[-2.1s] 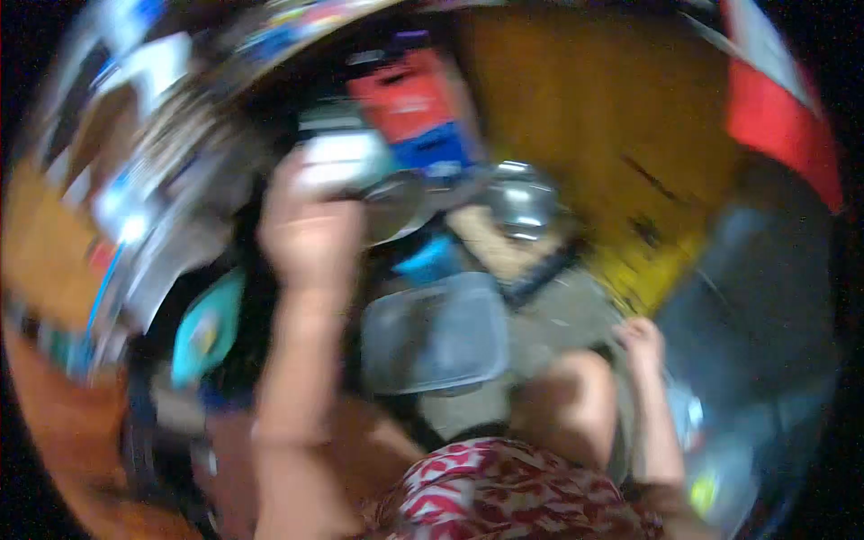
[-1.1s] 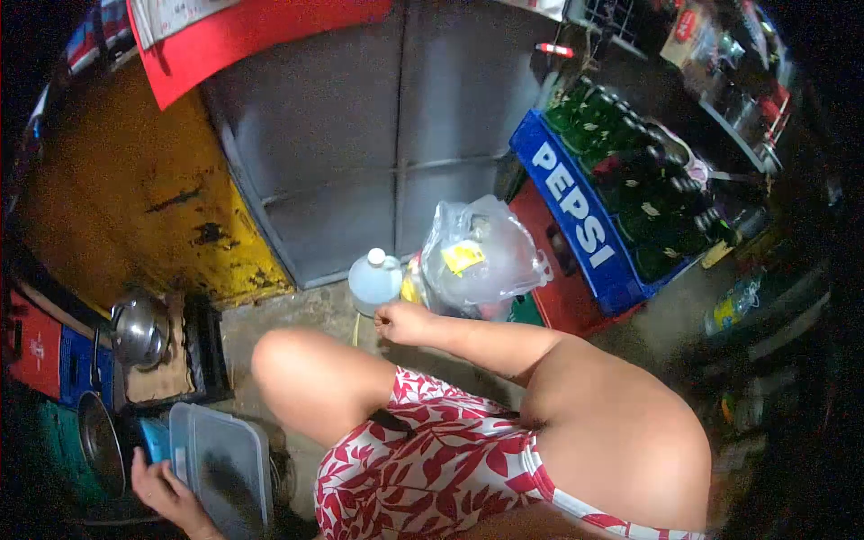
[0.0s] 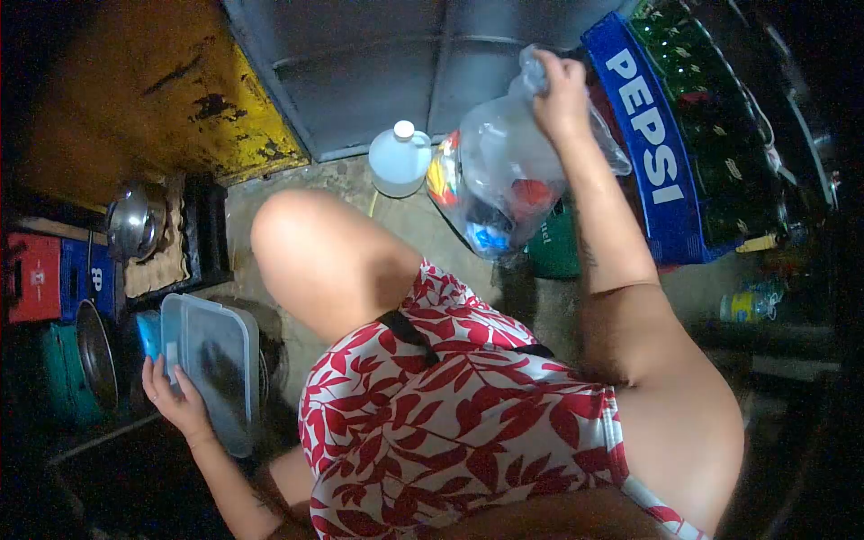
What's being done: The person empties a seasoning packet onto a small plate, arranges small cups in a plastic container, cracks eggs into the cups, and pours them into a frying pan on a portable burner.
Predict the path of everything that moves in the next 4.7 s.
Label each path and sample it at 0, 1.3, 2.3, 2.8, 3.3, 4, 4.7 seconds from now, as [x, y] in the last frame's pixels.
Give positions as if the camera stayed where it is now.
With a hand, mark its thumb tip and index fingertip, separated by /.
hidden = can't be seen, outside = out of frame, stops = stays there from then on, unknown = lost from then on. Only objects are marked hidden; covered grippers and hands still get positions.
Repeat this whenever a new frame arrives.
clear plastic bag with wrappers: [516, 165] [534, 161] stops
left hand: [171, 368]/[156, 356] [206, 370]/[195, 358] [225, 340]/[223, 331] [222, 328]/[221, 319] [222, 353]/[219, 343] stops
right hand: [545, 92]/[536, 57] [496, 272]/[498, 264] [508, 263]/[510, 257] [503, 262]/[506, 257] [513, 266]/[515, 262] [509, 264]/[512, 261] [499, 261]/[502, 258]

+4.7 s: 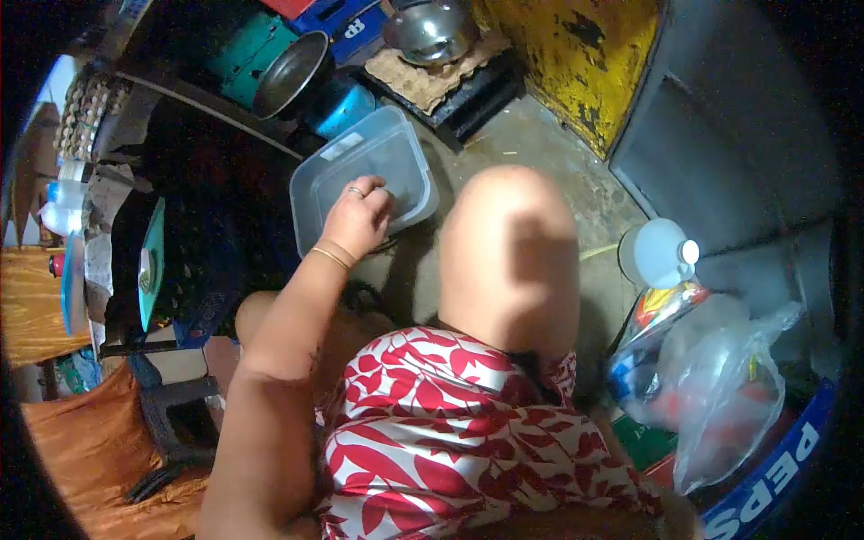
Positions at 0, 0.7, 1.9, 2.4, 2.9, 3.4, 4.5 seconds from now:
frying pan: [292, 76] [292, 76] [302, 74] [306, 74] [307, 72] [322, 58] [320, 63]
small dark bottle cap: hidden [325, 116] [264, 161] [262, 137] [279, 124] [252, 142] hidden
left hand: [384, 211]/[389, 199] [328, 136]/[314, 119] [263, 164]/[264, 167] [263, 140]/[262, 144] [282, 123]/[275, 130] [256, 140]/[250, 147] [270, 111]/[256, 104]
right hand: [604, 393]/[608, 394] [326, 116]/[340, 99] [362, 10]/[359, 6] [366, 10]/[362, 9] [366, 9]/[368, 10] [390, 0]/outside [377, 3]/outside

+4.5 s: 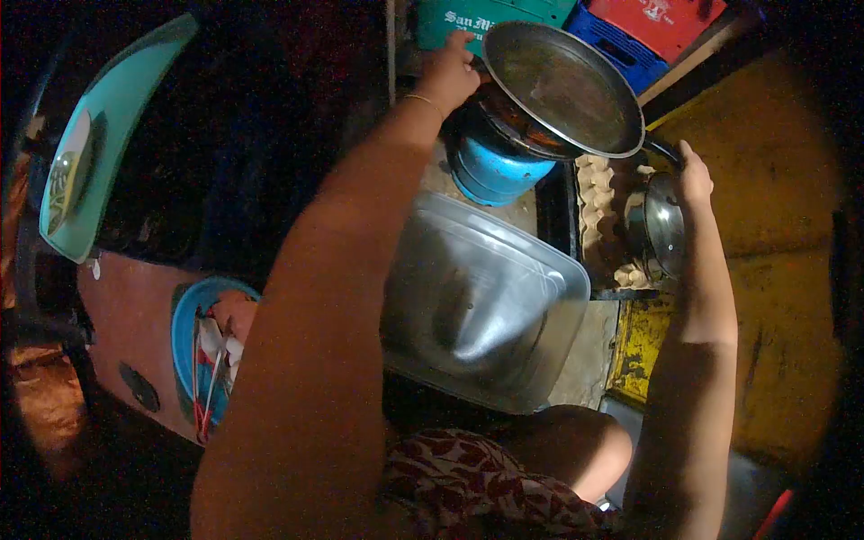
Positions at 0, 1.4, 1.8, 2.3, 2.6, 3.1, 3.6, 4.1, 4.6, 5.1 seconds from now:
left hand: [473, 70]/[470, 37] [423, 141]/[406, 104] [406, 404]/[419, 361] [412, 397]/[427, 369] [407, 415]/[405, 386] [392, 399]/[389, 378] [405, 402]/[403, 370] [410, 407]/[404, 376] [417, 409]/[417, 375] [416, 413]/[419, 379]
right hand: [676, 153]/[677, 144] [669, 172]/[669, 157] [670, 181]/[669, 157] [675, 244]/[691, 211] [611, 353]/[633, 341] [616, 350]/[629, 338] [680, 187]/[682, 164] [673, 182]/[669, 158] [673, 182]/[666, 159] [671, 190]/[667, 167]

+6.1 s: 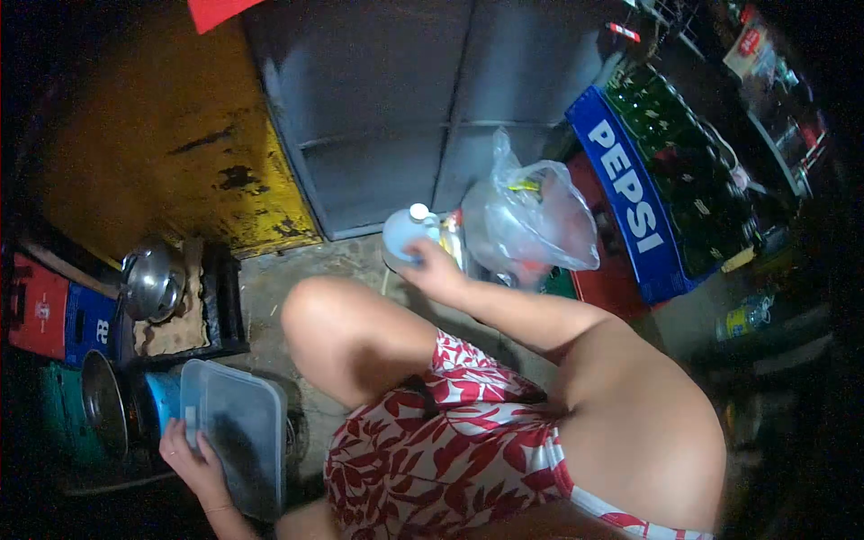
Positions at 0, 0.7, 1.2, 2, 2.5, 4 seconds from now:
clear plastic bag with wrappers: [529, 219] [493, 219] [451, 220] [506, 236] [482, 223] [509, 237]
left hand: [193, 438]/[179, 426] [217, 449]/[207, 433] [225, 451]/[214, 440] [218, 459]/[206, 446] [215, 451]/[203, 438] [215, 464]/[203, 457]
right hand: [404, 270]/[416, 248] [484, 246]/[485, 241] [443, 265]/[441, 247] [506, 252]/[508, 242] [459, 252]/[460, 248] [494, 188]/[485, 188]

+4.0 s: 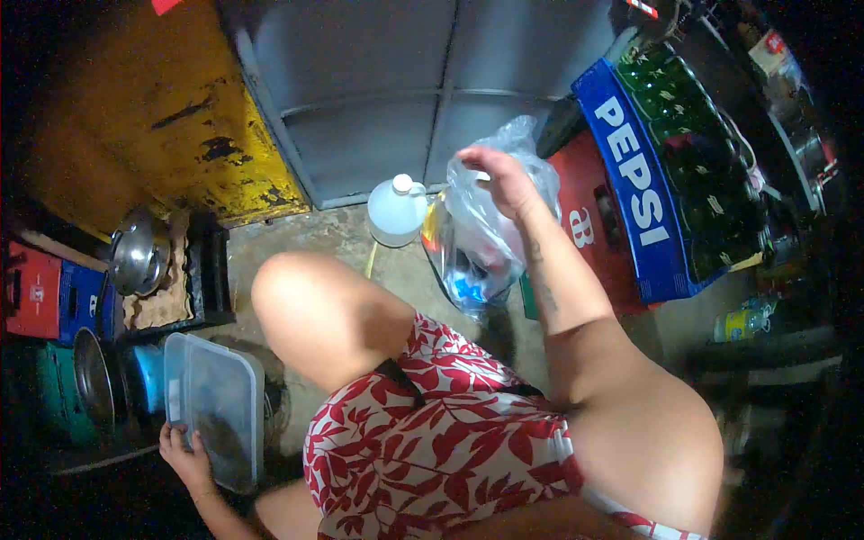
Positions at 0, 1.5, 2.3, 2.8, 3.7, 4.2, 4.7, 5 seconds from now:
clear plastic bag with wrappers: [497, 216] [503, 227] [517, 203] [509, 224] hidden hidden hidden hidden
left hand: [192, 438]/[182, 430] [213, 444]/[204, 435] [205, 442]/[194, 437] [200, 451]/[184, 444] [134, 412]/[126, 411] [126, 407]/[125, 416] [126, 400]/[125, 411] [124, 400]/[125, 411]
right hand: [482, 162]/[472, 161] [528, 209]/[529, 200] [541, 207]/[549, 203] [515, 127]/[520, 105] [123, 414]/[122, 405] [107, 311]/[89, 309] [99, 301]/[95, 303] [99, 301]/[94, 304]

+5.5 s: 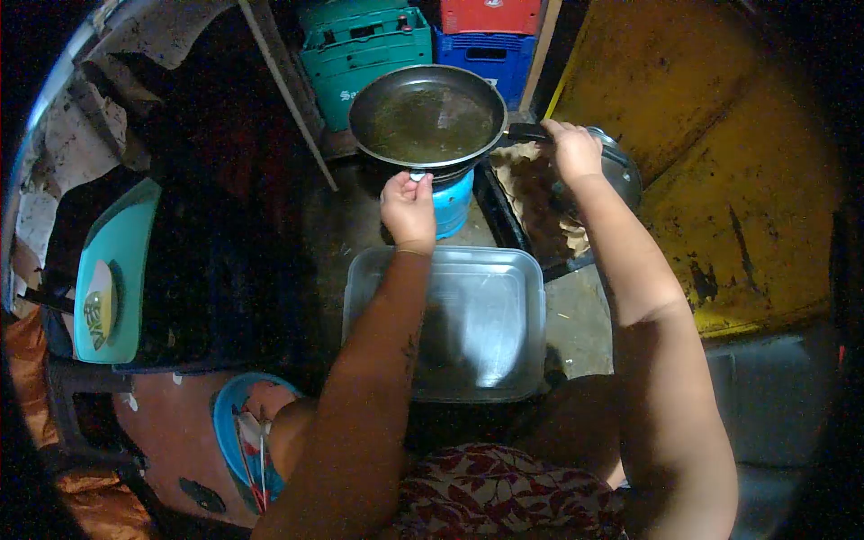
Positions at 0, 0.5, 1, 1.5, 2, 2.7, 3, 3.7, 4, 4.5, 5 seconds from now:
frying pan: [428, 116] [428, 115] [427, 115] [427, 114] [428, 113] [416, 148] stops
stack of small white cups: hidden hidden hidden hidden hidden hidden [285, 452] [285, 452] [278, 445] [346, 367] [430, 329]
left hand: [428, 176]/[408, 174] [430, 172]/[408, 170] [423, 183]/[405, 177] [424, 179]/[408, 175] [432, 247]/[434, 235] [288, 413]/[265, 378] [164, 452]/[165, 457] [295, 431]/[282, 427] [276, 434]/[265, 423] [326, 326]/[319, 299] [408, 311]/[409, 308]
right hand: [559, 140]/[546, 123] [558, 140]/[545, 125] [554, 140]/[543, 127] [558, 143]/[546, 124] [562, 156]/[557, 117] [527, 296]/[514, 278] [522, 303]/[521, 287] [503, 318]/[497, 304] [515, 316]/[513, 301] [428, 299]/[401, 291] [492, 307]/[486, 303]

